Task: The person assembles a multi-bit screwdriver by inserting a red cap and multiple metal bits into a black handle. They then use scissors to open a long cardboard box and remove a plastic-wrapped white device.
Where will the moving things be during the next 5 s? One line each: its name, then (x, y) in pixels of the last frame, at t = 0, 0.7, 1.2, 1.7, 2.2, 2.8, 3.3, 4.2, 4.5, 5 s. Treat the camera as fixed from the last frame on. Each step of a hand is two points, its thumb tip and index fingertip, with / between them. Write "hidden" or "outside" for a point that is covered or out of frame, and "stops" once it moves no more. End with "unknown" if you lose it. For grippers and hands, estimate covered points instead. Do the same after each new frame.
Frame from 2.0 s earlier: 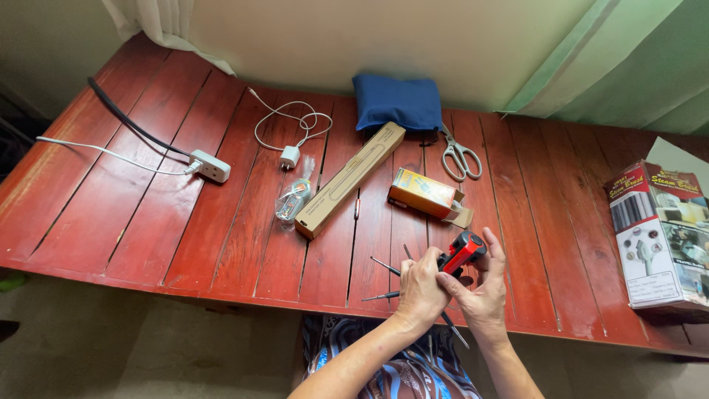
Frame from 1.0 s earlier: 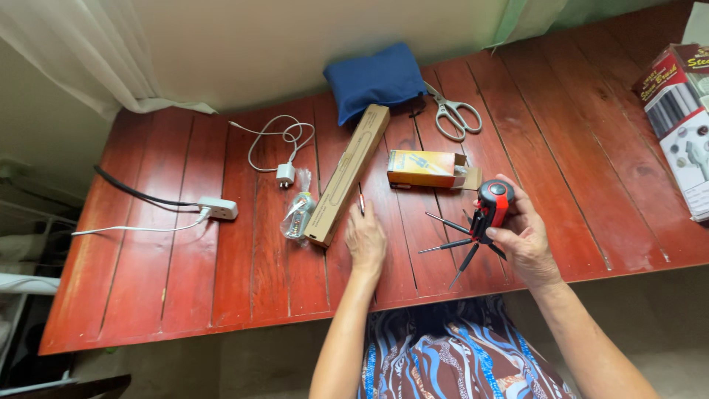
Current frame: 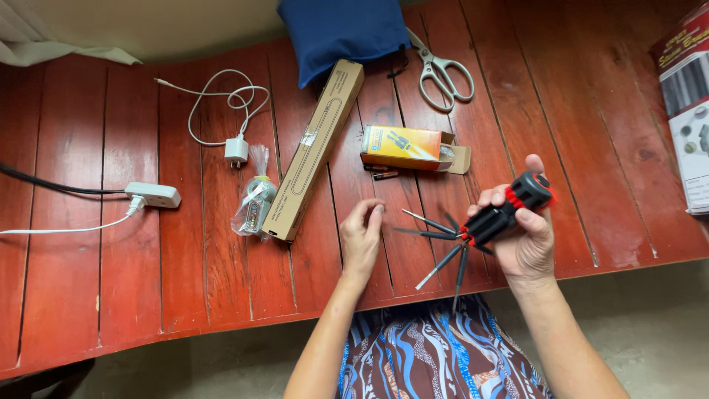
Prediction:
black and red multi-bit screwdriver: (504, 212) (488, 251) (484, 254) (468, 269) (503, 242) (536, 214) (569, 172) (470, 160) (465, 151) (495, 120)
small yellow box: (405, 149) (405, 149) (405, 149) (405, 149) (405, 149) (405, 149) (415, 149) (578, 68) stops
orange and black battery: (385, 175) (385, 175) (385, 175) (385, 175) (385, 175) (385, 175) (385, 175) (379, 178) (395, 142) (441, 122)
orange and black battery: (376, 167) (376, 167) (376, 167) (376, 167) (376, 167) (376, 167) (376, 167) (367, 175) (390, 140) (438, 118)
left hand: (378, 210)/(380, 207) (381, 234)/(432, 210) (382, 239)/(432, 212) (382, 246)/(432, 221) (347, 236)/(378, 215) (390, 222)/(408, 209) (412, 166)/(438, 139) (373, 192)/(369, 167) (384, 151)/(386, 136) (430, 128)/(432, 123)
right hand: (519, 216)/(529, 159) (505, 269)/(504, 206) (505, 270)/(500, 205) (446, 284)/(456, 232) (474, 246)/(492, 213) (512, 223)/(541, 180) (536, 180)/(576, 140) (449, 175)/(480, 137) (442, 162)/(474, 128) (469, 128)/(504, 97)

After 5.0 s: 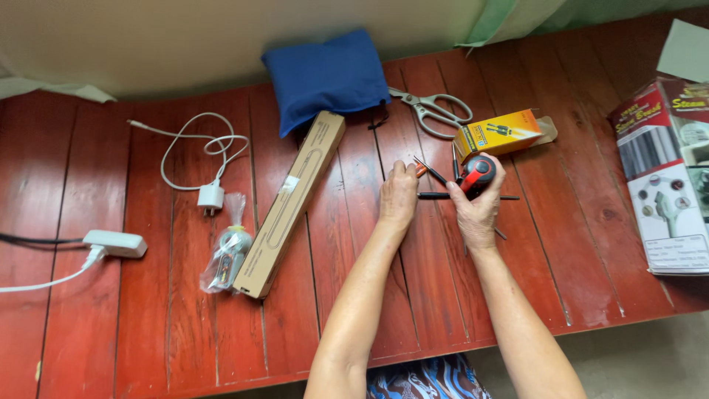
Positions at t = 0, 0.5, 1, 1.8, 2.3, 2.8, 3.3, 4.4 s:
black and red multi-bit screwdriver: (474, 178) (520, 178) (583, 179) (524, 188) (532, 194) (526, 198) (496, 206) (526, 208)
orange and black battery: (421, 172) (468, 171) (451, 172) stops
orange and black battery: (418, 166) (465, 165) (444, 168) stops
left hand: (410, 177)/(412, 172) (453, 177)/(457, 169) (442, 183)/(443, 165) (460, 175)/(451, 148) (411, 169)/(429, 161) (435, 191)/(443, 191) (465, 224)/(462, 203) (485, 226)/(484, 219)
right hand: (449, 183)/(483, 157) (493, 189)/(523, 165) (569, 179)/(575, 172) (553, 184)/(526, 176) (494, 201)/(519, 177) (492, 209)/(517, 179) (467, 218)/(487, 187) (530, 211)/(517, 192)

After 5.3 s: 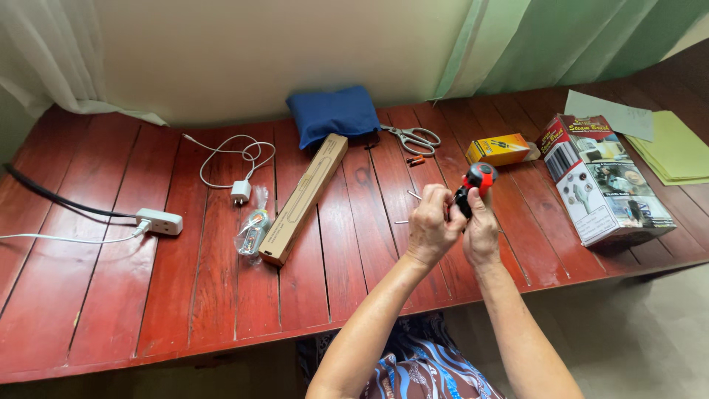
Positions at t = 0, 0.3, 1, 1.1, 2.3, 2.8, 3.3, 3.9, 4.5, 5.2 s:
black and red multi-bit screwdriver: (472, 190) (497, 183) (453, 200) (453, 202) (417, 195) (410, 192) (387, 210) (444, 201) (454, 172) (455, 176)
left hand: (454, 206)/(450, 202) (403, 230)/(404, 222) (469, 224)/(465, 180) (473, 232)/(468, 181) (445, 201)/(429, 162) (438, 188)/(413, 172) (394, 187)/(391, 191) (438, 202)/(429, 188) (447, 185)/(446, 175) (416, 234)/(417, 225)
right hand: (478, 193)/(471, 177) (509, 181)/(504, 171) (467, 197)/(456, 191) (467, 198)/(458, 192) (433, 206)/(408, 209) (426, 201)/(406, 208) (403, 236)/(402, 209) (436, 220)/(446, 213) (454, 188)/(467, 168) (412, 228)/(411, 208)

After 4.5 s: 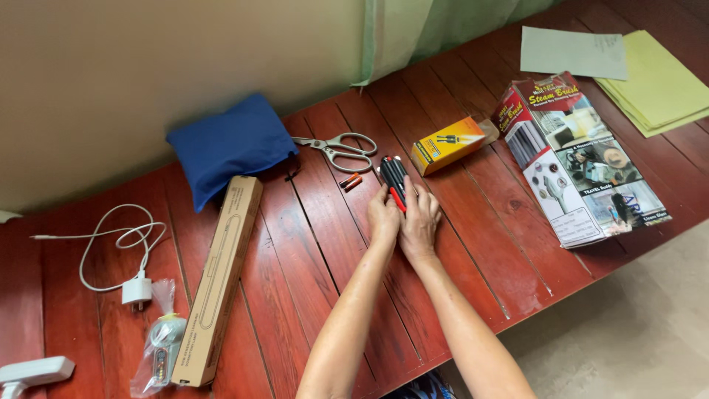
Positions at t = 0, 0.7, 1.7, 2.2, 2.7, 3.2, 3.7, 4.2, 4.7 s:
grey scissors: (338, 149) (338, 149) (338, 149) (338, 149) (338, 149) (338, 149) (341, 147) (346, 170) (348, 203)
long cardboard box: (218, 279) (218, 279) (267, 309) (300, 319) (309, 343) (302, 332) (301, 322) (295, 327) (303, 326)
left hand: (391, 196)/(389, 182) (361, 293)/(360, 276) outside/(332, 392) (292, 353)/(288, 349) (307, 363)/(286, 331) (315, 348)/(311, 327) (342, 313)/(338, 283) (343, 318)/(340, 286) (344, 330)/(332, 291)
right hand: (399, 204)/(409, 178) (357, 278)/(348, 256) (306, 341)/(309, 284) (328, 355)/(302, 315) (361, 343)/(321, 350) (331, 298)/(322, 293) (349, 182)/(348, 178) (348, 213)/(339, 204) (354, 219)/(356, 202)

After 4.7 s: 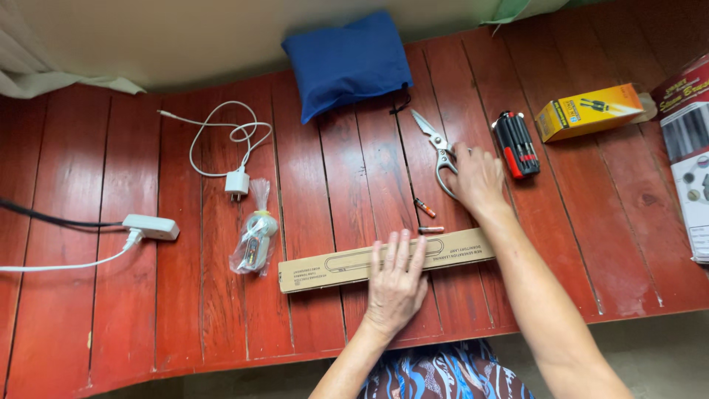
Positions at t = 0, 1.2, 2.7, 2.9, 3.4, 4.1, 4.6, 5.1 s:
grey scissors: (442, 154) (466, 328) (441, 286) (442, 286) (418, 289) (462, 198) (474, 205) (474, 205)
long cardboard box: (387, 260) (364, 262) (351, 261) (351, 259) (343, 261) (364, 269) (366, 269) (364, 262)
left hand: (420, 275)/(420, 236) (356, 287)/(349, 265) (350, 278)/(333, 233) (347, 276)/(335, 233) (352, 278)/(313, 221) (341, 292)/(341, 272) (341, 286)/(341, 280) (341, 285)/(342, 277)
right hand: (449, 171)/(457, 154) (471, 337)/(462, 343) (423, 297)/(427, 285) (428, 297)/(428, 288) (402, 299)/(406, 291) (468, 217)/(474, 187) (390, 248)/(371, 239) (385, 276)/(372, 243)

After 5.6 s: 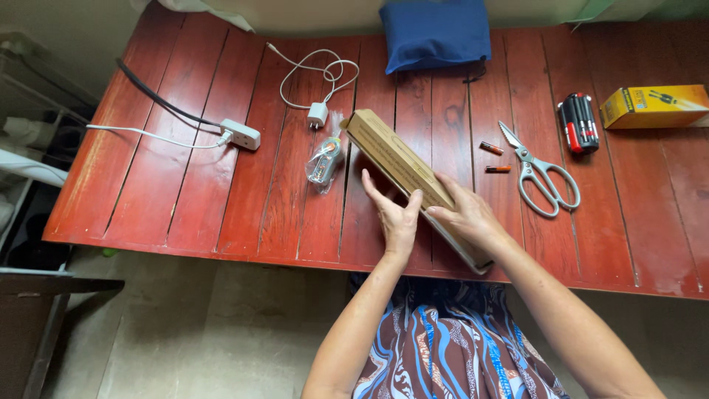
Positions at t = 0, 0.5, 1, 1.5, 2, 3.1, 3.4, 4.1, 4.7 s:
long cardboard box: (417, 188) (421, 186) (417, 185) (411, 173) (408, 176) (455, 158) (474, 155) (467, 139) (457, 132)
plastic-wrapped white device: hidden (418, 185) (422, 187) (417, 176) (415, 183) (459, 162) (475, 159) (460, 146) (460, 146)
left hand: (417, 190)/(372, 170) (408, 184)/(405, 163) (389, 182)/(392, 183) (381, 155)/(385, 155) (397, 151)/(402, 141) (414, 137)/(413, 135) (419, 130)/(431, 123) (395, 177)/(387, 124) (392, 180)/(389, 110)
right hand: (430, 210)/(440, 170) (434, 197)/(433, 182) (446, 195)/(442, 181) (445, 207)/(446, 191) (500, 199)/(501, 191) (551, 151)/(556, 141) (553, 168)/(550, 158) (492, 172)/(509, 116) (493, 174)/(497, 117)

